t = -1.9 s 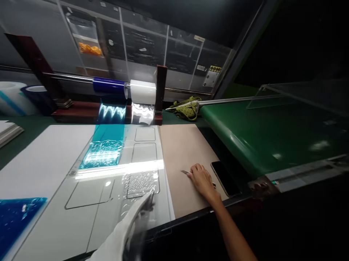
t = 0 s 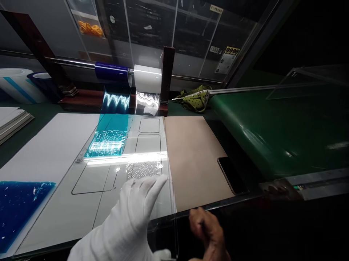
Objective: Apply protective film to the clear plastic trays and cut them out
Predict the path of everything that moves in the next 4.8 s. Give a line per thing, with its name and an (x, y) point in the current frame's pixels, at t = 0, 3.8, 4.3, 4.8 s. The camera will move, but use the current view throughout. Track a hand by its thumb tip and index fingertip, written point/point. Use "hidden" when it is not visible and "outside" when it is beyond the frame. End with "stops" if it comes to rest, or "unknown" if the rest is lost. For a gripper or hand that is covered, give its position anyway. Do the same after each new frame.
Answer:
right hand: outside/(197, 240) (153, 151)/(150, 120) (153, 149)/(157, 124) (161, 157)/(163, 135)

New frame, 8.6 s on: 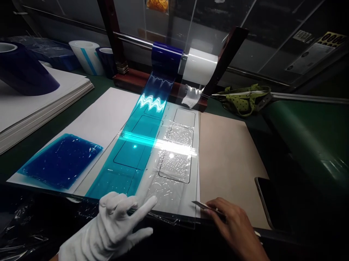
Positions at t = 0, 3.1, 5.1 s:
slim metal craft knife: (215, 211) (220, 160) hidden
blue film strip from roll: (133, 149) (133, 149) (148, 129)
right hand: (209, 208)/(206, 210) (212, 157)/(211, 160) unknown

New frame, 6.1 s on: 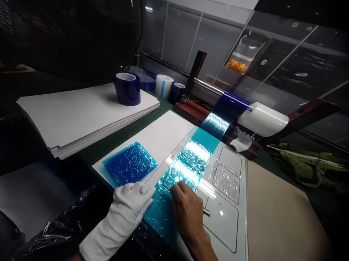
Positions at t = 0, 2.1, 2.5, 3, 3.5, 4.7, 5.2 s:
slim metal craft knife: (188, 201) (221, 213) (196, 165) (226, 191) (208, 211) hidden hidden
blue film strip from roll: (194, 158) (196, 155) (201, 149) stops
cut blue film piece: hidden hidden hidden (183, 186) (181, 183) (132, 170) (131, 165)
left hand: (150, 195)/(143, 187) (149, 163)/(142, 161) (176, 164)/(174, 162) (177, 164)/(171, 162) (173, 202)/(175, 175) (132, 162)/(129, 156) (131, 147)/(130, 145)
right hand: (178, 191)/(173, 197) (219, 210)/(215, 210) (189, 159)/(187, 162) (217, 181)/(213, 188) (209, 205)/(204, 208) unknown

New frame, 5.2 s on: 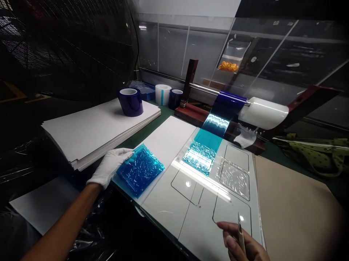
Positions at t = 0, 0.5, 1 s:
slim metal craft knife: hidden (255, 233) (282, 225)
cut blue film piece: (140, 170) (148, 168) (148, 168)
left hand: (138, 153)/(137, 152) (158, 157)/(152, 142) (244, 205)/(247, 176)

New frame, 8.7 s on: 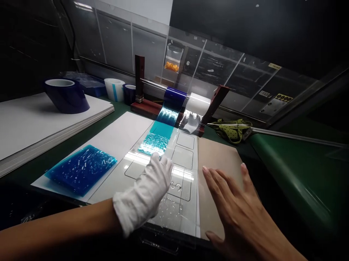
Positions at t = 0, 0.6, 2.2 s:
slim metal craft knife: (218, 182) (218, 182) (209, 199)
clear plastic tray: hidden (172, 207) (165, 212)
right hand: (209, 218)/(207, 169) (217, 202)/(217, 179) (211, 197)/(202, 199)

